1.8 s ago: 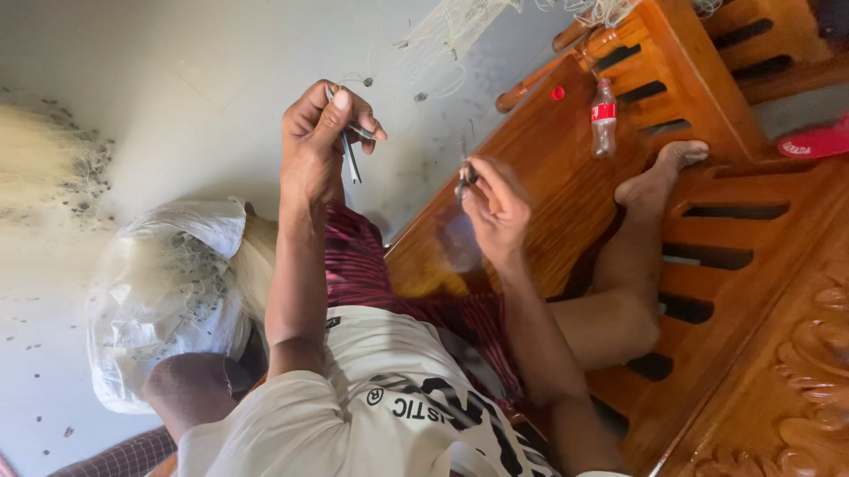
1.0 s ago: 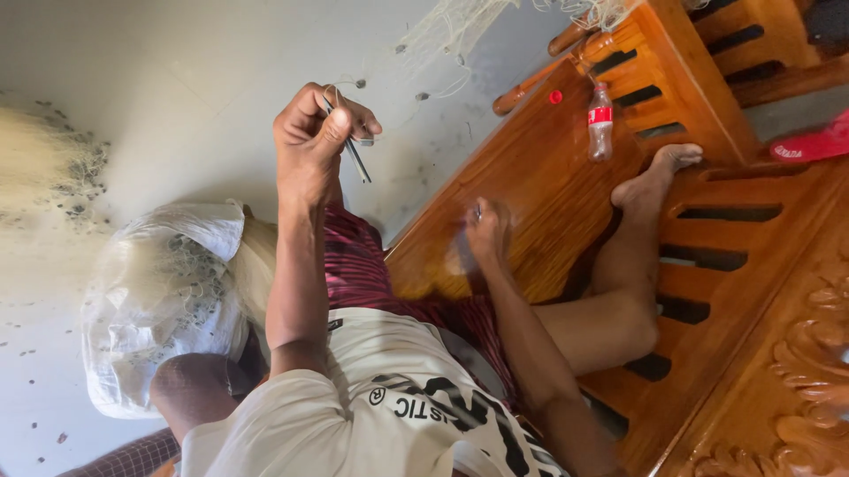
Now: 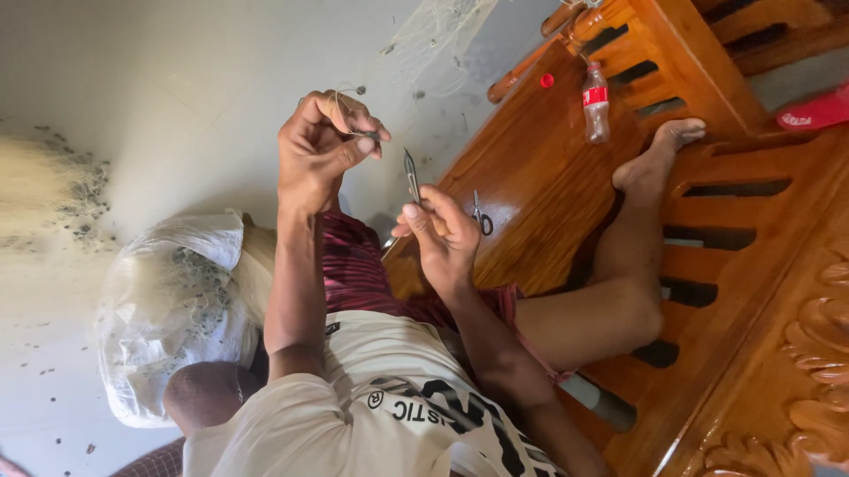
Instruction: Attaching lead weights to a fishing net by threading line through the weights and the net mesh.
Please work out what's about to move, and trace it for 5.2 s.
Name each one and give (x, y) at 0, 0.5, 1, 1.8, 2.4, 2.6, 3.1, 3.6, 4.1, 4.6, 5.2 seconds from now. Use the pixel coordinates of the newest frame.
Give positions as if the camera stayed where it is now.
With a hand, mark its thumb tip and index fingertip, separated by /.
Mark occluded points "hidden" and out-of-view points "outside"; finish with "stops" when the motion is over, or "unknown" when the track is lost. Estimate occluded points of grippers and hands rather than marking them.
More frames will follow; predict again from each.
slim dark netting needle: (411, 189) (403, 186) (402, 182) (391, 163) (444, 153) (493, 139) (415, 179) (430, 221) (477, 252) (428, 217) (443, 230)
pale fishing net with lead weights: (431, 42) (442, 59) (443, 74) (445, 79) (446, 83) (449, 85) (451, 91) (447, 92) (451, 93) stops
left hand: (369, 139)/(346, 129) (377, 150)/(356, 134) (380, 168)/(362, 149) (393, 170)/(375, 154) (383, 181)/(365, 161) (383, 181)/(365, 158) (387, 183)/(370, 158) (383, 187)/(371, 163) (389, 187)/(375, 166) (391, 189)/(380, 168) (384, 193)/(379, 174)
right hand: (411, 210)/(415, 190) (405, 207)/(408, 189) (410, 203)/(410, 187) (412, 186)/(409, 168) (456, 148)/(465, 128) (509, 141)/(518, 119) (417, 177)/(414, 174) (423, 228)/(420, 214) (470, 260)/(470, 244) (414, 226)/(410, 213) (429, 238)/(425, 233)

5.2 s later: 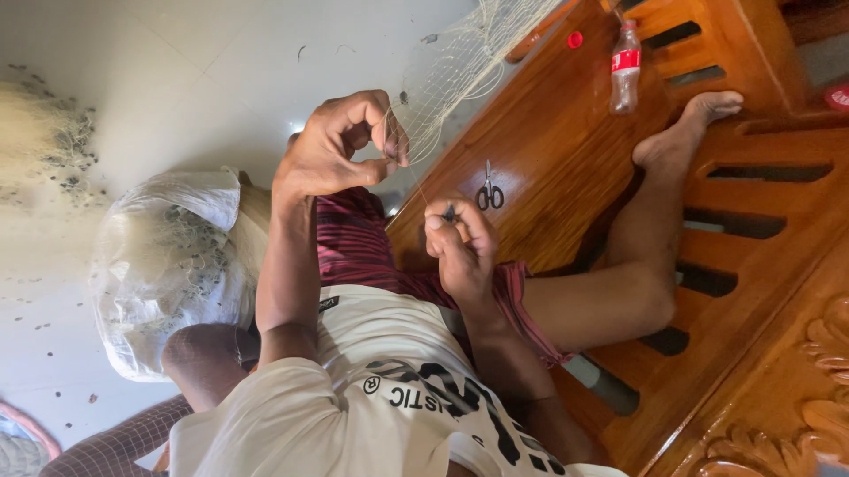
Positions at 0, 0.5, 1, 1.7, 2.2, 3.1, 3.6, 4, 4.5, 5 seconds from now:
slim dark netting needle: (448, 212) (443, 209) (440, 200) (440, 215) (444, 227) (414, 244) (400, 254) (405, 229) (412, 197) (418, 165)
pale fishing net with lead weights: (462, 64) (461, 65) (453, 64) (471, 81) (473, 88) (459, 83) (458, 59) (473, 59) (440, 54) (449, 58)
left hand: (385, 170)/(379, 150) (399, 165)/(382, 149) (387, 165)/(361, 141) (394, 157)/(388, 151) (403, 188)/(382, 160) (378, 187)/(357, 156) (381, 177)/(352, 145) (393, 194)/(358, 166) (363, 143)/(338, 131) (369, 151)/(343, 138)
right hand: (434, 221)/(429, 215) (424, 214)/(419, 208) (420, 209)/(417, 199) (417, 217)/(413, 210) (420, 221)/(415, 212) (407, 235)/(399, 237) (388, 246)/(376, 235) (378, 244)/(366, 214) (441, 182)/(416, 166) (426, 170)/(402, 158)

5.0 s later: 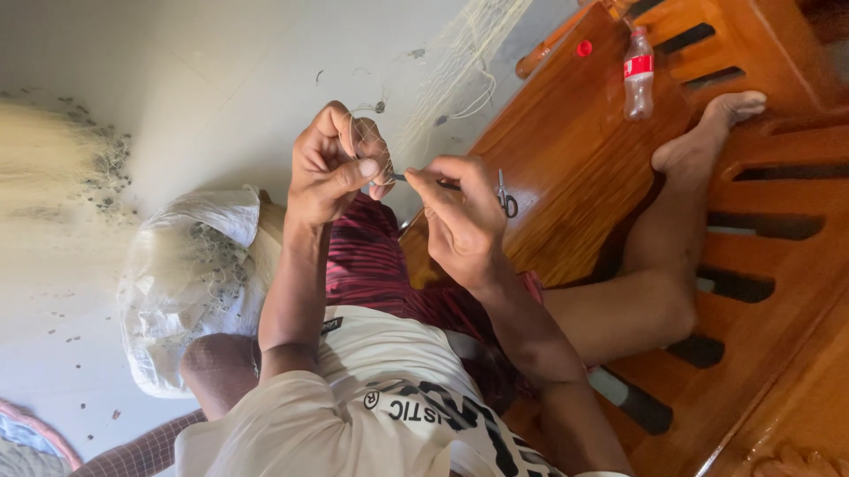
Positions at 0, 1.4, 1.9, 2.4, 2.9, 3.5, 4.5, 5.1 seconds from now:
slim dark netting needle: (418, 179) (416, 238) hidden hidden hidden (421, 187) (408, 204) (393, 151)
pale fishing net with lead weights: (448, 77) (455, 77) (483, 86) (477, 83) (463, 74) (453, 77) (478, 84) (474, 71)
left hand: (373, 166)/(349, 154) (383, 176)/(359, 159) (396, 201)/(378, 186) (412, 216)/(380, 189) (389, 179)/(361, 169) (383, 176)/(352, 170) (397, 194)/(373, 183) (406, 171)/(385, 160)
right hand: (426, 184)/(402, 173) (402, 239)/(400, 228) (406, 245)/(395, 237) (382, 250)/(378, 224) (442, 207)/(432, 193) (419, 189)/(415, 184) (425, 197)/(421, 218) (399, 170)/(399, 147)

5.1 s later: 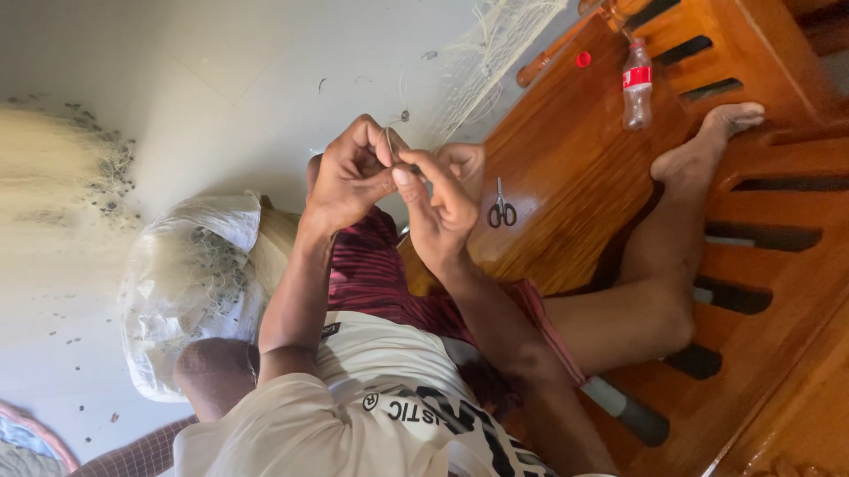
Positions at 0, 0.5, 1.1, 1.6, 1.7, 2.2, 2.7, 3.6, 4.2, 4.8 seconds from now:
small black-handled scissors: (501, 207) (501, 207) (501, 207) (501, 207) (501, 207) (501, 207) (509, 202) (518, 150) (420, 138) (417, 149)
slim dark netting needle: (395, 154) hidden hidden (420, 226) (410, 203) (372, 191) (327, 188) (315, 182) (305, 192) (308, 200)
pale fishing net with lead weights: (475, 77) (457, 76) (500, 92) (460, 49) (457, 49) (476, 42) (437, 36) (435, 21) (427, 28) (430, 45)
left hand: (408, 174)/(387, 163) (391, 168)/(369, 160) (417, 210)/(392, 192) (392, 164)/(365, 157) (387, 176)/(370, 158) (342, 130)/(360, 149) (298, 118)/(330, 149) (291, 109)/(321, 144) (285, 123)/(314, 154) (289, 128)/(315, 159)
right hand: (401, 172)/(401, 150) (476, 199)/(473, 175) (418, 247)/(409, 242) (419, 239)/(417, 212) (413, 215)/(416, 194) (421, 214)/(425, 204) (498, 218)/(501, 217) (520, 172)/(541, 136) (444, 127)/(418, 124) (449, 135)/(414, 134)

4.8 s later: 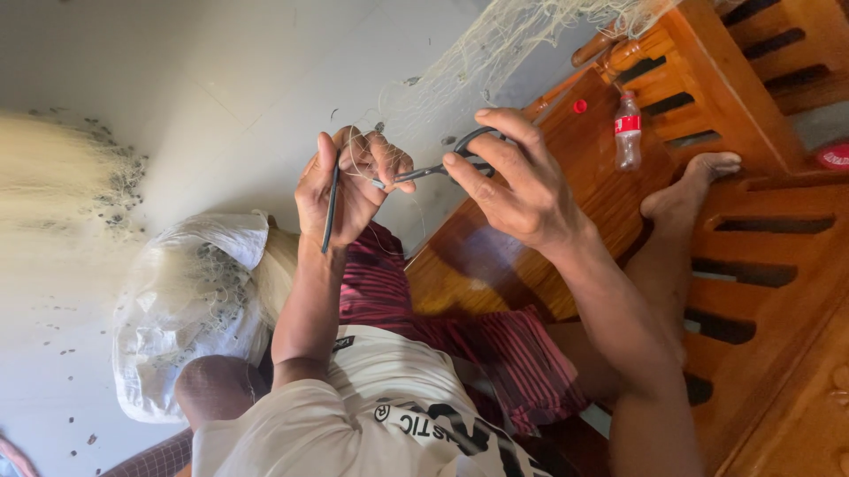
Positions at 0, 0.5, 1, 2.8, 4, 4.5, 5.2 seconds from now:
small black-handled scissors: (448, 163) (453, 168) (447, 173) (789, 419) (524, 258) (541, 234) (541, 234)
slim dark netting needle: (330, 207) (331, 207) (335, 208) (243, 164) (232, 123) (272, 118) (467, 122)
pale fishing net with lead weights: (458, 73) (460, 71) (462, 69) outside outside outside outside
left hand: (320, 138)/(340, 169) (321, 137)/(341, 167) (324, 139)/(344, 169) (245, 86)/(277, 125) (195, 59)/(228, 89) (224, 49)/(268, 94) (168, 72)/(170, 90)
right hand: (474, 153)/(441, 151) (475, 164)/(449, 161) (469, 167)/(437, 162) (766, 399)/(806, 398) (532, 234)/(536, 238) (284, 140)/(290, 124) (447, 137)/(436, 124)

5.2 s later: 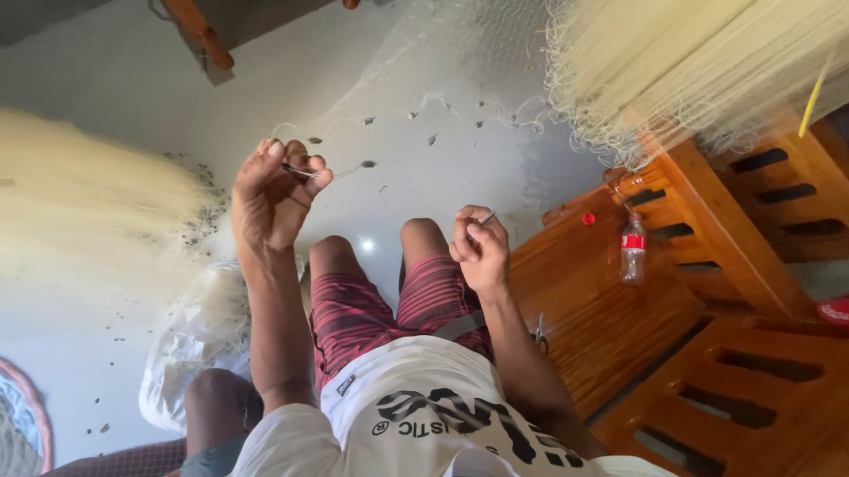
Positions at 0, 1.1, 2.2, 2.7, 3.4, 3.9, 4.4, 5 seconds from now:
slim dark netting needle: (486, 220) (510, 169) (556, 255) (479, 249) (365, 207) (420, 233) (459, 215) (590, 266)
pale fishing net with lead weights: (431, 80) (367, 68) (433, 79) (398, 70) (451, 68) (454, 72) (430, 83) (476, 86)
left hand: (275, 148)/(272, 159) (190, 135)/(178, 144) (258, 110)/(248, 118) (261, 112)/(250, 116) (364, 201)/(373, 189) (318, 95)/(374, 71) (275, 132)/(334, 85) (281, 128)/(356, 91)
right hand: (468, 228)/(460, 217) (489, 163)/(476, 142) (528, 246)/(530, 242) (448, 231)/(454, 230) (329, 191)/(336, 190) (378, 202)/(383, 206) (435, 194)/(429, 166) (560, 241)/(554, 230)

